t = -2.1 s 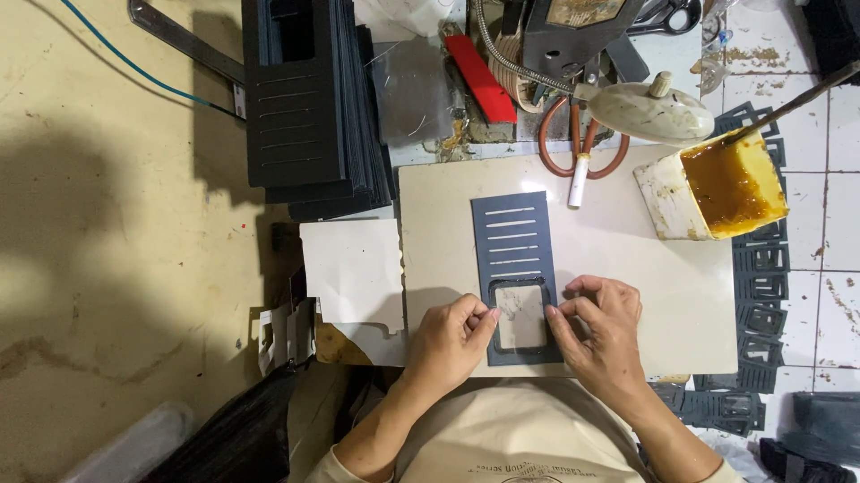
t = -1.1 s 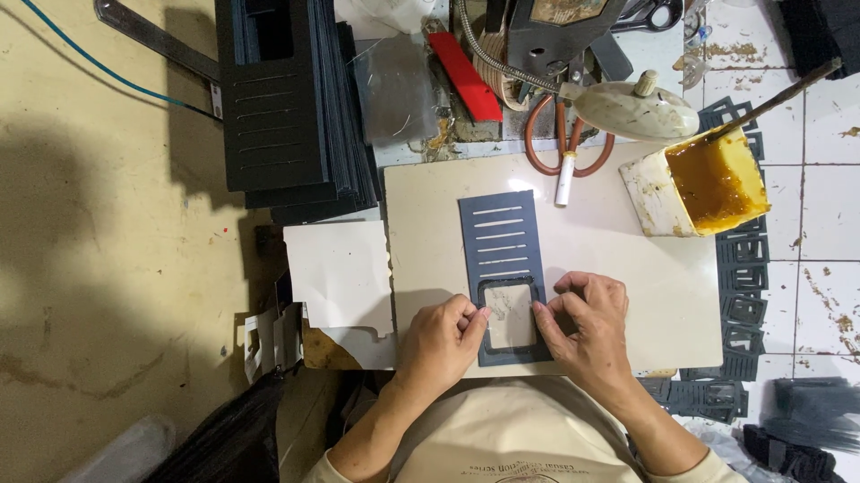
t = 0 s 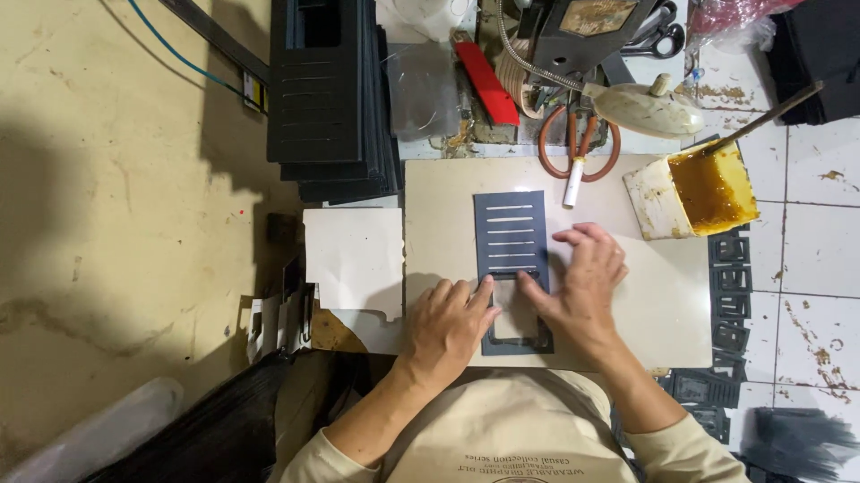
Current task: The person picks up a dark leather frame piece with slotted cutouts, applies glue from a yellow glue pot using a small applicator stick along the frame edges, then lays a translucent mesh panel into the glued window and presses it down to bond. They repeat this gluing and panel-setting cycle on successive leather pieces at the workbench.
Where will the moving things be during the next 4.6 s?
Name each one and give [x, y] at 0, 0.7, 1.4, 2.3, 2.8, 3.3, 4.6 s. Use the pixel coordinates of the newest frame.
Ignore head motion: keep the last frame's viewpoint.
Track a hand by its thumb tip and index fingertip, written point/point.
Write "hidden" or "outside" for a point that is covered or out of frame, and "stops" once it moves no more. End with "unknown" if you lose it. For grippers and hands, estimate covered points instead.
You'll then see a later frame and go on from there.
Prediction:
dark slotted leather frame: [512, 272] [512, 272] [512, 272] [506, 274] [554, 332] [831, 435] [682, 369]
translucent window panel: [515, 310] [515, 310] [515, 310] [513, 309] [566, 364] hidden hidden
left hand: [497, 316]/[490, 281] [504, 343]/[487, 287] [477, 374]/[487, 345] [510, 388]/[511, 342] [542, 412]/[557, 385] [619, 354]/[631, 340] [596, 313]/[585, 322]
right hand: [522, 276]/[560, 234] [545, 338]/[574, 278] [498, 317]/[512, 246] [519, 266]/[520, 222] [583, 381]/[587, 307] outside [699, 377]/[698, 371]

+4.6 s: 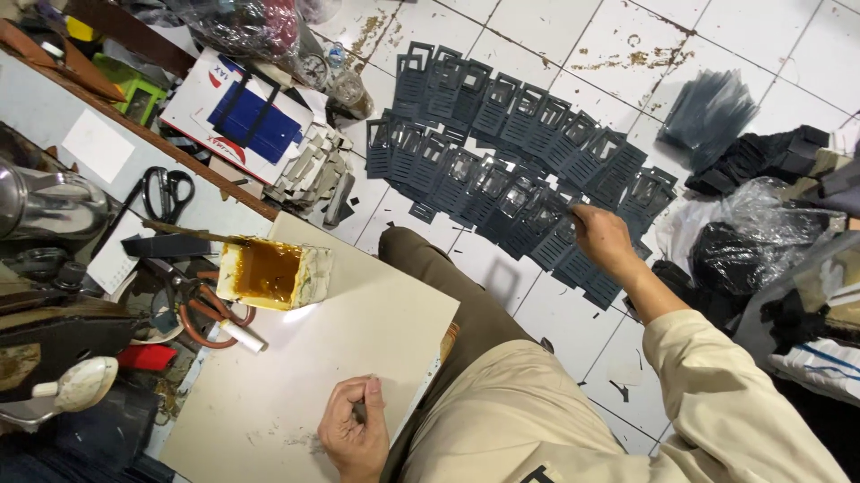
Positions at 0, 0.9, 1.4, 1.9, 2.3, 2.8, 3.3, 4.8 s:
dark slotted leather frame: [570, 215] [600, 200] [627, 191] hidden hidden hidden hidden hidden
dark slotted leather frame: outside outside outside outside outside outside outside [328, 412]
white glue applicator stick: [242, 335] [242, 335] [242, 335] [242, 335] [242, 335] [277, 339] [301, 267] hidden
left hand: [373, 380]/[375, 393] [345, 383]/[347, 383] [347, 377]/[349, 380] [347, 392]/[359, 396] outside outside outside [330, 444]/[260, 480]
right hand: [573, 217]/[571, 211] [617, 200]/[614, 192] [519, 295]/[517, 293] [490, 255]/[494, 262] [336, 368]/[317, 349] [313, 334]/[297, 325] [311, 256]/[300, 235] unknown

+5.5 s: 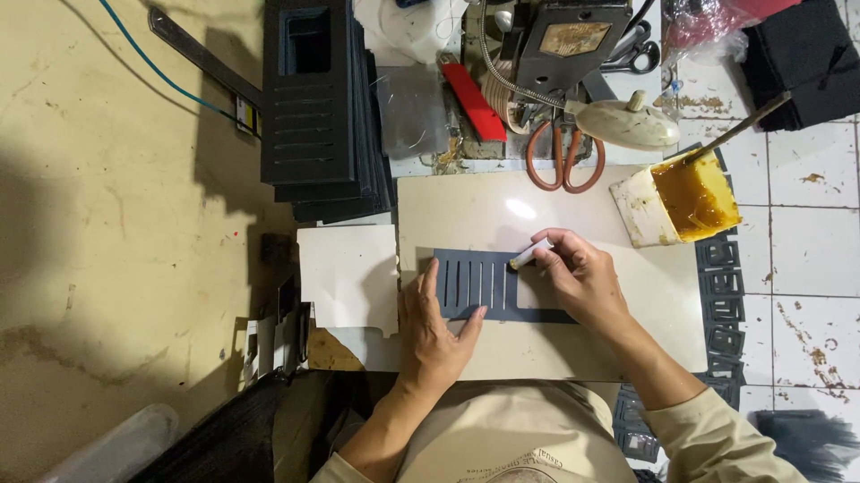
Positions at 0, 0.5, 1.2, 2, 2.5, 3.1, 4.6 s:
dark slotted leather frame: [512, 286] [512, 286] [508, 262] [523, 265] stops
white glue applicator stick: [529, 255] [525, 270] [527, 269] [506, 280] [512, 330] [696, 179] [487, 262]
left hand: [480, 312]/[432, 261] [481, 308]/[431, 260] [482, 231]/[465, 188] [492, 246]/[468, 187] [487, 245]/[466, 190] [517, 341]/[465, 280] [467, 310]/[455, 265]
right hand: [539, 252]/[533, 242] [538, 268]/[534, 257] [541, 270]/[535, 255] [519, 286]/[510, 271] [530, 348]/[514, 326] [699, 180]/[701, 163] [501, 264]/[491, 249]

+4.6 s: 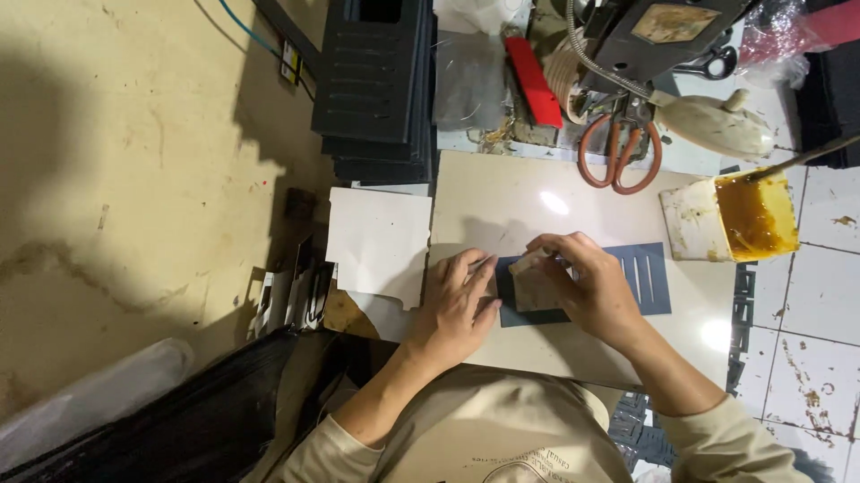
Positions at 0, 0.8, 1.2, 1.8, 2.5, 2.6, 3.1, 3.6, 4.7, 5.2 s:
dark slotted leather frame: [586, 284] [586, 284] [581, 288] [576, 323] [534, 300] [535, 298] [535, 298] [535, 298] [535, 293] [495, 290]
white glue applicator stick: [529, 260] [523, 308] [699, 272] [730, 206] [750, 246] [724, 283] [537, 221] [531, 231] [690, 220] [618, 189]
left hand: [495, 305]/[491, 257] [496, 307]/[492, 255] [494, 306]/[498, 264] [567, 247]/[584, 229] [498, 322]/[485, 283] [501, 328]/[485, 287] [509, 337]/[489, 290] [512, 336]/[490, 288] [520, 345]/[490, 306] [477, 311]/[470, 288]
right hand: [541, 265]/[533, 248] [530, 319]/[517, 304] [736, 293]/[732, 279] [765, 209]/[768, 195] [779, 244]/[779, 223] [750, 272]/[741, 250] [547, 219]/[546, 205] [542, 230]/[538, 213] [719, 253]/[751, 222] [614, 229]/[629, 194]

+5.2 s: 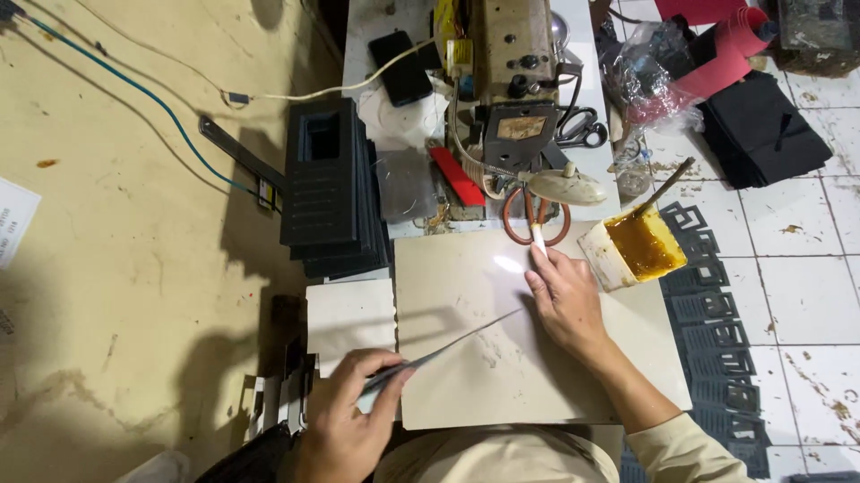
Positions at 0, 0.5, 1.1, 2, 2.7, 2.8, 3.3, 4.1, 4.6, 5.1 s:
dark slotted leather frame: [437, 353] [481, 319] [487, 327] stops
translucent window panel: hidden [410, 184] [415, 193] [493, 350] stops
left hand: [409, 374]/[399, 355] [489, 273]/[484, 251] [403, 172]/[398, 166] [477, 377]/[474, 350] [479, 375]/[470, 392] [479, 373]/[469, 391] [480, 372]/[470, 389] [481, 373]/[468, 390] [466, 363]/[454, 360] [472, 367]/[458, 335]
right hand: [529, 278]/[533, 247] [532, 282]/[535, 256] [538, 289]/[538, 273] [524, 370]/[525, 370] [520, 355]/[525, 351] [519, 353]/[524, 349] [517, 351]/[522, 347] [518, 353]/[524, 350] [504, 337]/[522, 305] [503, 323]/[524, 280]

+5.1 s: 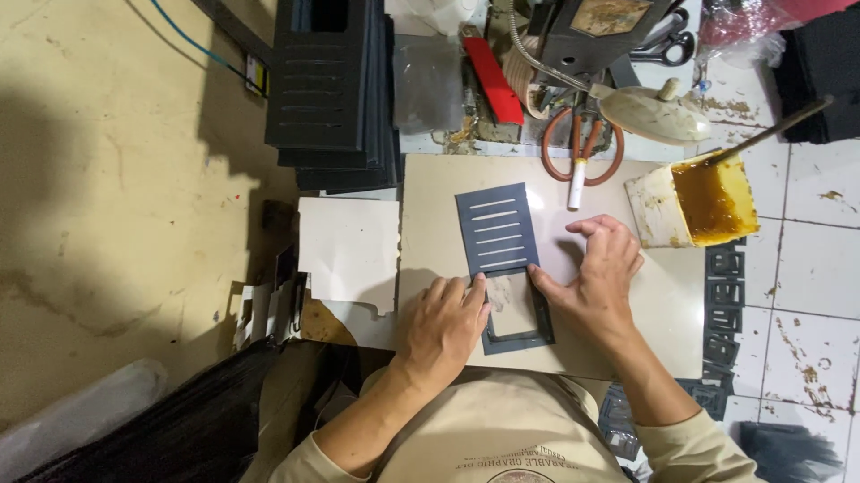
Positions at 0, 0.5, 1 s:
left hand: [490, 313]/[481, 276] [523, 336]/[505, 275] [496, 360]/[502, 337]
right hand: [531, 270]/[569, 227] [543, 317]/[568, 261] [527, 335]/[544, 280]

